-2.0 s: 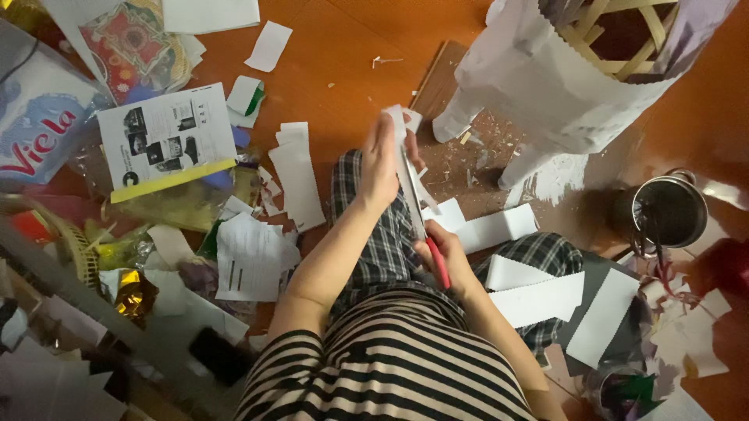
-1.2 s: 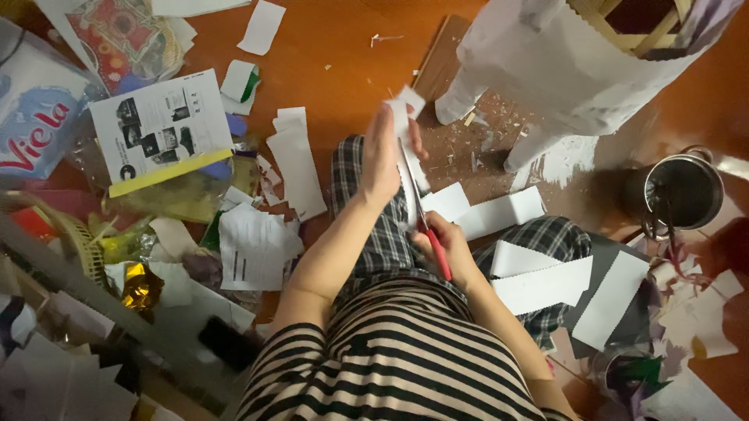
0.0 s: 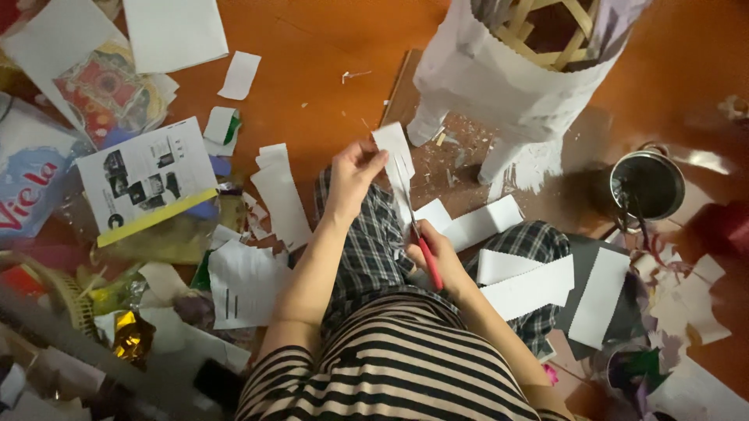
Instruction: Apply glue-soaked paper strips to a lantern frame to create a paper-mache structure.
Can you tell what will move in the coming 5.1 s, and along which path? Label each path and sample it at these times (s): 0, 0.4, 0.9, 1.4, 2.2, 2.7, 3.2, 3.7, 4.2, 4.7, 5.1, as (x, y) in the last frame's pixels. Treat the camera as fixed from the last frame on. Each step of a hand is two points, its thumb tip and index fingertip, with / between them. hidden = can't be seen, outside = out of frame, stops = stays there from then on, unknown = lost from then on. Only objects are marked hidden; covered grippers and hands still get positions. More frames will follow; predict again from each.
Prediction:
red-handled scissors: (419, 237) (419, 231) (422, 249) (567, 330) (587, 337) stops
fringed white paper strip: (398, 167) (410, 171) (412, 184) (419, 181) (417, 201) (396, 208) (423, 190) (425, 192) (427, 191) (430, 194) (433, 185)
left hand: (384, 153)/(384, 150) (396, 161)/(397, 160) (397, 167)/(399, 160) (405, 158)/(401, 138) (390, 175)/(387, 169) (383, 188)/(383, 175) (415, 188)/(415, 176) (418, 190)/(416, 183) (420, 188)/(419, 182) (421, 191)/(416, 167) (437, 168)/(441, 159)
right hand: (403, 246)/(411, 242) (404, 240)/(415, 237) (404, 249)/(410, 235) (559, 318)/(576, 322) (577, 202)/(581, 193) (554, 174)/(560, 171) (455, 200)/(452, 175) (435, 196)/(432, 170) (440, 193)/(436, 179) (442, 190)/(451, 163) (449, 168)/(453, 163)

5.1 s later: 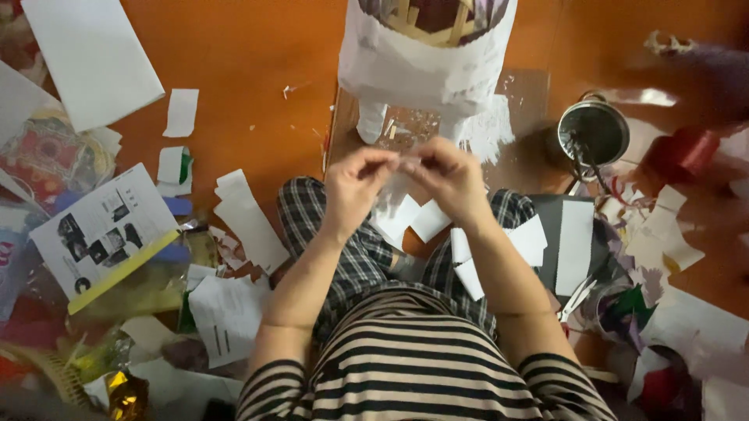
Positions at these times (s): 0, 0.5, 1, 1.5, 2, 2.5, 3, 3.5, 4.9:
fringed white paper strip: (394, 187) (402, 160) (400, 206) (392, 201) (386, 199) (393, 176) (399, 187) (399, 184) (441, 107)
thin wooden glue stick: (572, 185) (572, 185) (572, 185) (589, 158) (562, 176) (472, 188) (428, 187) (576, 176) hidden
left hand: (394, 169)/(396, 160) (392, 139)/(398, 129) (386, 163)/(386, 155) (383, 169)/(388, 163) (370, 167)/(378, 156) (379, 152)/(387, 137) (394, 171)/(395, 141) (389, 167)/(395, 146) (446, 67)/(446, 49)
right hand: (405, 167)/(409, 161) (418, 135)/(426, 134) (454, 163)/(456, 150) (581, 167)/(585, 157) (558, 187)/(552, 185) (496, 210)/(489, 206) (461, 219)/(456, 215) (598, 167)/(604, 155) (470, 68)/(482, 39)

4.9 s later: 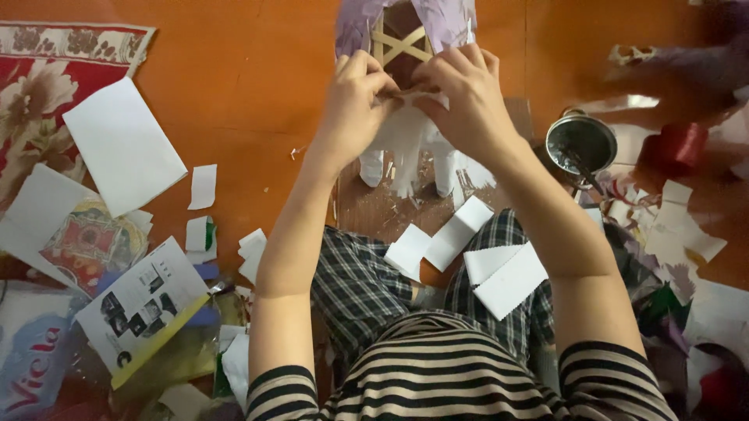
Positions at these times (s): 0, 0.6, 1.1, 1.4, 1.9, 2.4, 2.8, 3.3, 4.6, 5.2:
fringed white paper strip: (406, 140) (407, 149) (393, 152) stops
white zigzag-edged paper strip: (408, 250) (408, 250) (408, 250) (408, 250) (404, 249) (437, 215) (426, 245) (433, 230) (389, 243) (384, 239)
thin wooden glue stick: hidden hidden hidden hidden hidden hidden hidden (558, 178) hidden (384, 203)
right hand: (418, 103)/(420, 79) (414, 98)/(408, 61) (449, 117)/(455, 96) (453, 230)/(443, 222) (412, 248)/(432, 222) (438, 225)/(451, 207) (444, 229)/(438, 226) (451, 205)/(443, 199) (509, 238)/(498, 236) (405, 230)/(398, 214)

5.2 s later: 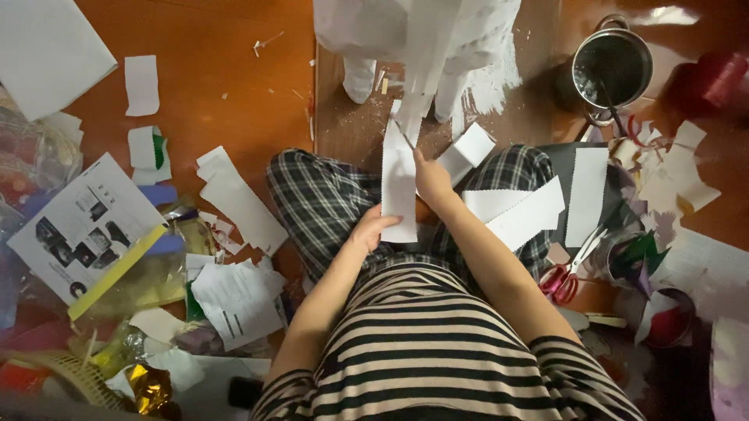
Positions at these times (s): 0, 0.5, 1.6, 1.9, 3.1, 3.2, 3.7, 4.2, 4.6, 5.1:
white zigzag-edged paper strip: (399, 178) (395, 171) (392, 157) (394, 155) (450, 217) (444, 222) (448, 250) (447, 247) (430, 204) (437, 168)
thin wooden glue stick: (405, 137) (423, 164) (432, 215) (457, 212) (656, 188) stops
left hand: (399, 218)/(402, 206) (390, 210)/(397, 204) (378, 168)/(402, 166) (378, 166)/(398, 162) (440, 243)/(448, 209) (431, 221)/(437, 196) (437, 241)/(447, 230) (438, 236)/(446, 227) (422, 182)/(427, 190) (439, 114)/(425, 91)
right hand: (423, 169)/(418, 150) (430, 200)/(433, 174) (454, 259)/(448, 245) (494, 246)/(486, 233) (459, 217)/(458, 208) (450, 223)/(444, 210) (465, 27)/outside (476, 9)/outside (470, 25)/outside (461, 26)/outside

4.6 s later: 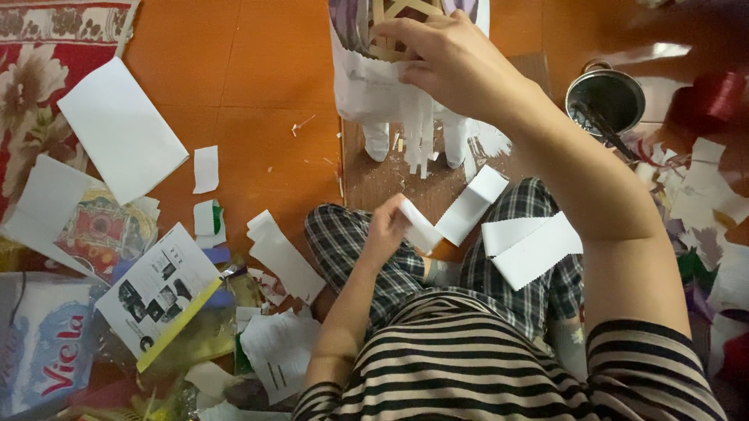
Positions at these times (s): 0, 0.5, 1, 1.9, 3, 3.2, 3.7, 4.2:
white zigzag-edged paper strip: (419, 226) (420, 190) (414, 183) (385, 253) (377, 144) (336, 103) (325, 52) (343, 44)
left hand: (408, 207)/(415, 214) (409, 145)/(396, 129) (413, 143)/(404, 136) (408, 218)/(411, 191) (254, 150)/(257, 148) (189, 83)/(214, 108) (192, 32)/(217, 67) (195, 41)/(220, 67)
right hand: (405, 68)/(382, 28) (399, 71)/(379, 31) (422, 68)/(395, 15) (419, 227)/(400, 187) (611, 87)/(599, 94) (601, 71)/(573, 94) (560, 53)/(540, 90) (551, 46)/(532, 83)

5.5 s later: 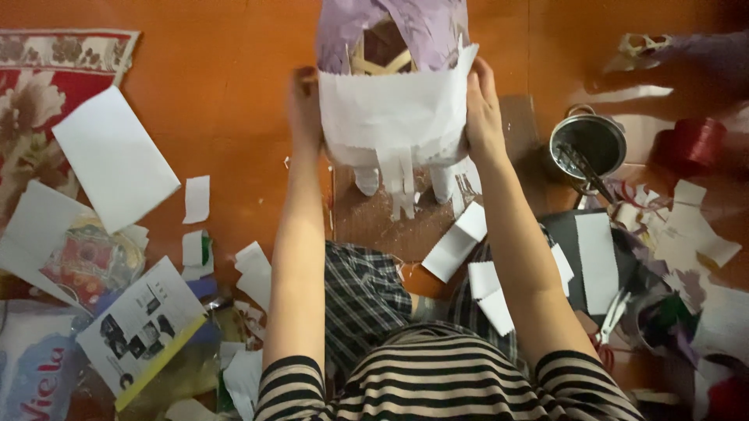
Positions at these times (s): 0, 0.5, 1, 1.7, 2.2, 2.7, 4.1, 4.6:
white zigzag-edged paper strip: (392, 108) (376, 92) (374, 105) (364, 116) stops
white zigzag-edged paper strip: (454, 242) (454, 242) (454, 242) (435, 228) (435, 260) (440, 246) (429, 224) (429, 228)
thin wooden glue stick: (582, 201) (582, 201) (582, 201) (582, 201) (582, 201) (582, 201) (530, 145) (469, 198)
left hand: (321, 77)/(316, 72) (309, 83)/(313, 51) (286, 96)/(293, 78) (383, 251)/(385, 245) (425, 269)/(424, 240) (419, 261)/(418, 249) (403, 259)/(402, 252) (400, 261)/(394, 253)
right hand: (475, 73)/(471, 56) (450, 84)/(457, 43) (446, 81)/(433, 70) (446, 218)/(432, 201) (427, 258)/(416, 246) (448, 238)/(445, 237) (521, 200)/(511, 194) (458, 251)/(464, 232)

